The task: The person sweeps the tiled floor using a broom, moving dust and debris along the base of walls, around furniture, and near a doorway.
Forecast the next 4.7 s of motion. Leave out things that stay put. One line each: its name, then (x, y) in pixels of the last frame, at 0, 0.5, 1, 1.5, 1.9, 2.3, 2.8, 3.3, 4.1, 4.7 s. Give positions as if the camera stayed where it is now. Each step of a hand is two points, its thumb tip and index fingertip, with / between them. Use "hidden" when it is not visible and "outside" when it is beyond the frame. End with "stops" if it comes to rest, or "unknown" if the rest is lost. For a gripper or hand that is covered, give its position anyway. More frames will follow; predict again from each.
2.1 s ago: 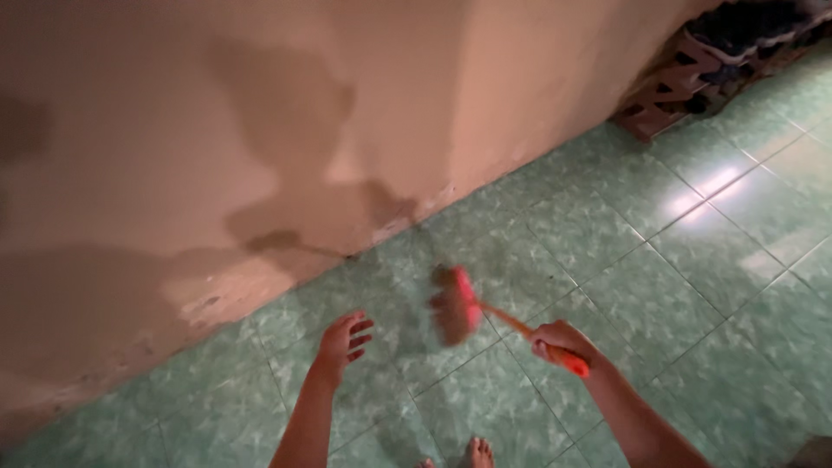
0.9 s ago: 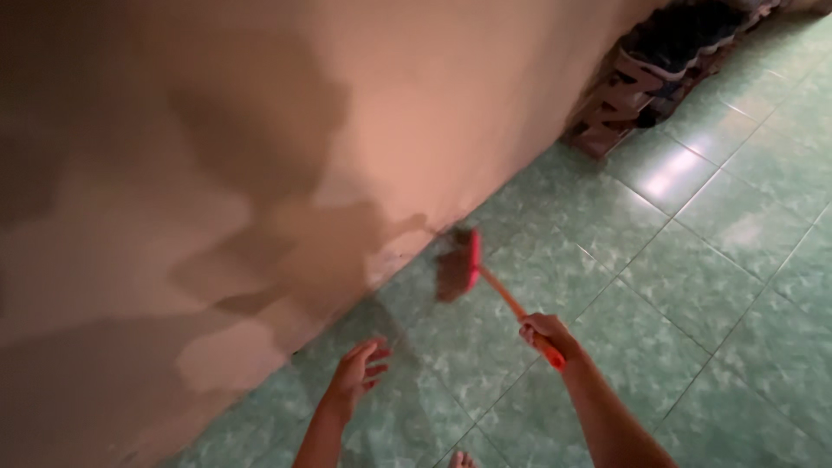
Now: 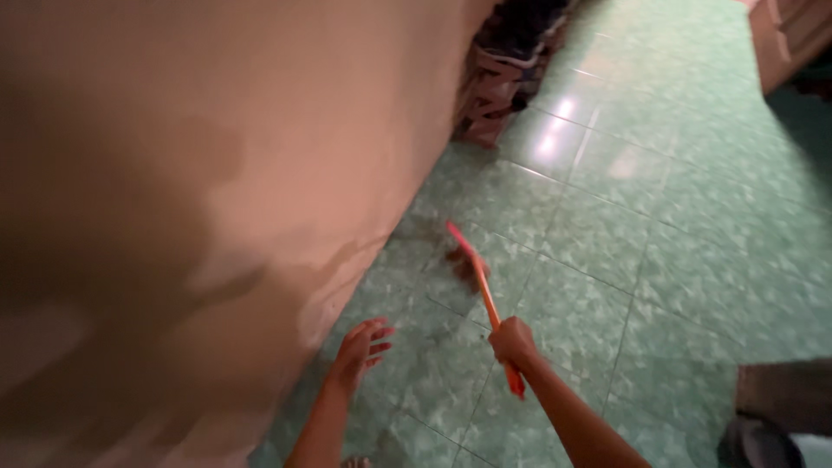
broom with orange handle and pink head: (487, 300) (438, 348) (466, 322) (522, 361) (528, 350) (451, 359) (520, 325) (541, 385) outside outside
left hand: (376, 326)/(386, 321) (378, 306)/(389, 307) (367, 302)/(380, 307) (430, 311)/(441, 316) (425, 305)/(434, 309) (421, 295)/(431, 299) (428, 285)/(438, 289) (481, 304)/(491, 308) (618, 406)/(618, 415) (591, 407)/(590, 420)
right hand: (495, 344)/(502, 343) (494, 384)/(487, 383) (460, 383)/(467, 381) (530, 402)/(526, 401) (531, 413)/(532, 403) (488, 370)/(485, 378) (525, 376)/(523, 374) (564, 404)/(564, 415) outside outside

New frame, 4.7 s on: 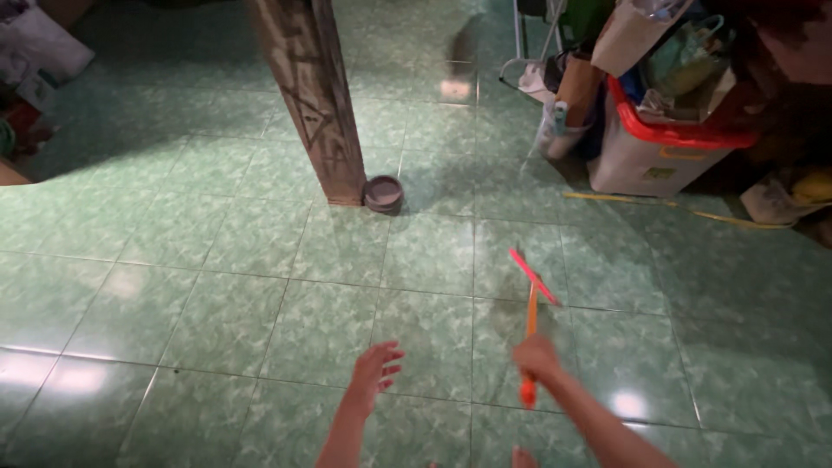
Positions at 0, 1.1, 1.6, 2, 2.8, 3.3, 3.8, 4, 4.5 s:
broom with orange handle and pink head: (532, 319) (450, 309) (383, 251) (453, 236) (364, 193) (339, 180) (290, 230) (274, 195) (289, 225)
left hand: (386, 348)/(395, 344) (331, 334)/(342, 328) (314, 301)/(325, 299) (349, 257)/(354, 255) (316, 246)/(323, 244) (268, 261)/(278, 261) (242, 266)/(250, 264) (203, 276)/(214, 272) (188, 287)/(198, 282)
right hand: (518, 355)/(521, 360) (430, 349)/(431, 349) (418, 273)/(421, 278) (417, 272)/(421, 276) (373, 216)/(374, 216) (375, 198)/(376, 198) (310, 229)/(307, 233) (325, 194)/(308, 199) (299, 243)/(305, 243)

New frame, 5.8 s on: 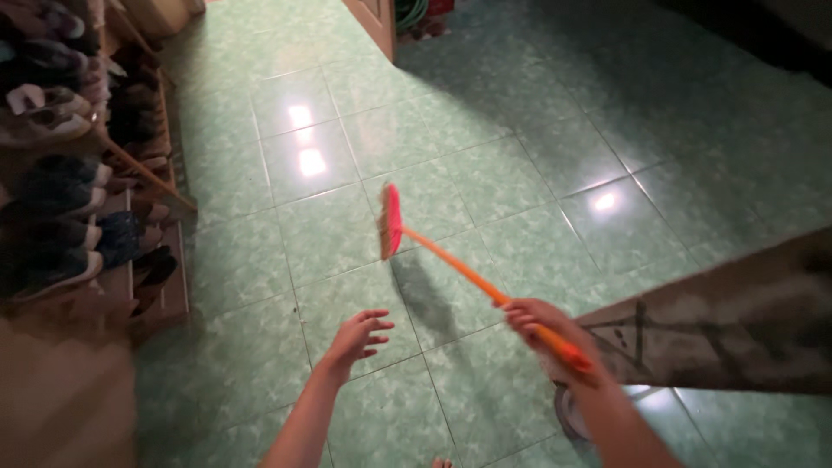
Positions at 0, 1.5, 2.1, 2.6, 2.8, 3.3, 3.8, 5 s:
broom with orange handle and pink head: (465, 272) (312, 417) outside (326, 370) (291, 446) (332, 365) outside outside
left hand: (379, 323)/(387, 313) outside outside outside outside outside outside outside
right hand: (517, 306)/(500, 304) (371, 431)/(355, 428) (341, 440)/(350, 437) (371, 387)/(374, 387) (356, 424)/(366, 411) (364, 359)/(365, 357) (281, 467)/(289, 457) (177, 458)/(184, 458)

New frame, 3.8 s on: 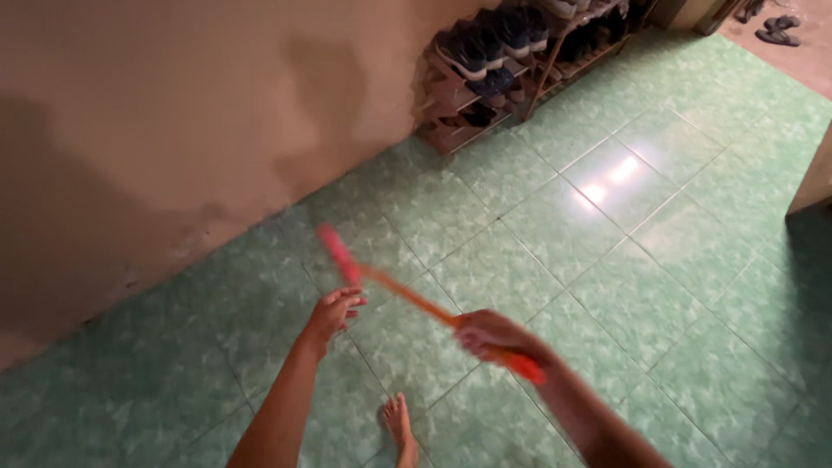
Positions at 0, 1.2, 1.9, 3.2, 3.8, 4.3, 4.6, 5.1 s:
broom with orange handle and pink head: (416, 300) (376, 226) (442, 172) (474, 222) (449, 250) (533, 246) (480, 269) (569, 302)
left hand: (355, 301)/(360, 292) (343, 228)/(347, 225) (370, 200)/(375, 198) (402, 215)/(409, 214) (400, 248)/(407, 246) (394, 268)/(402, 265) (385, 276)/(393, 274) (421, 302)/(423, 297)
right hand: (458, 334)/(468, 337) (404, 252)/(406, 257) (464, 205)/(462, 205) (497, 244)/(497, 248) (488, 286)/(479, 286) (536, 299)/(535, 305) (519, 313)/(512, 313) (566, 333)/(568, 340)

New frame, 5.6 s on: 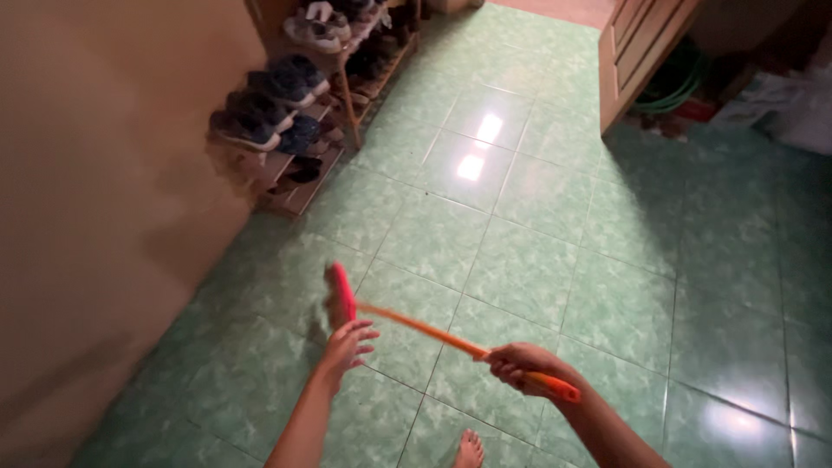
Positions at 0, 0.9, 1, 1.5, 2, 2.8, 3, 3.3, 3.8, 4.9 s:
broom with orange handle and pink head: (432, 333) (445, 275) (441, 277) (498, 192) (408, 217) (417, 199) (418, 228) (464, 181) (458, 221) (581, 315)
left hand: (363, 333)/(370, 325) (389, 270)/(397, 265) (396, 260)/(401, 256) (375, 219)/(381, 217) (371, 208)/(377, 205) (348, 210)/(356, 204) (347, 203)/(356, 200) (343, 206)/(353, 202) (386, 205)/(391, 200) (498, 271)/(507, 276)
right hand: (491, 356)/(480, 361) (491, 288)/(492, 295) (483, 290)/(484, 295) (519, 228)/(517, 232) (434, 229)/(433, 236) (462, 209)/(450, 216) (454, 235)/(455, 240) (471, 209)/(474, 217) (508, 232)/(500, 238) (600, 340)/(601, 346)

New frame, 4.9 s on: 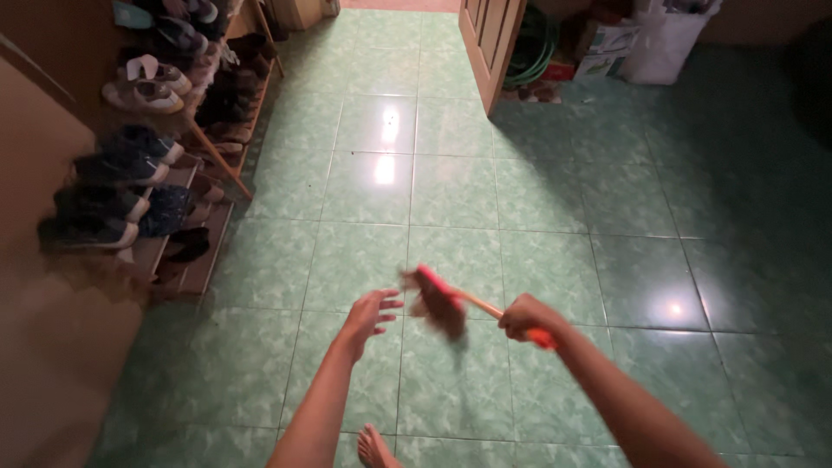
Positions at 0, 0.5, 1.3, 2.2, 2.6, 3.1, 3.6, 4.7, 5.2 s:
broom with orange handle and pink head: (478, 304) (461, 301) (514, 344) (526, 283) (535, 288) (561, 222) (583, 241) (542, 157) (600, 113)
left hand: (383, 294)/(396, 293) (366, 325)/(381, 330) (375, 343)/(408, 358) (425, 316)/(437, 321) (438, 263)/(455, 274) (455, 211)/(469, 226) (473, 189)/(485, 206) (485, 144)/(492, 157) (498, 129)/(504, 141)
right hand: (502, 324)/(504, 328) (504, 325)/(502, 326) (548, 399)/(542, 387) (552, 338)/(546, 332) (580, 293)/(579, 301) (583, 265)/(584, 267) (563, 263)/(563, 264) (542, 171)/(545, 168) (611, 139)/(612, 143)

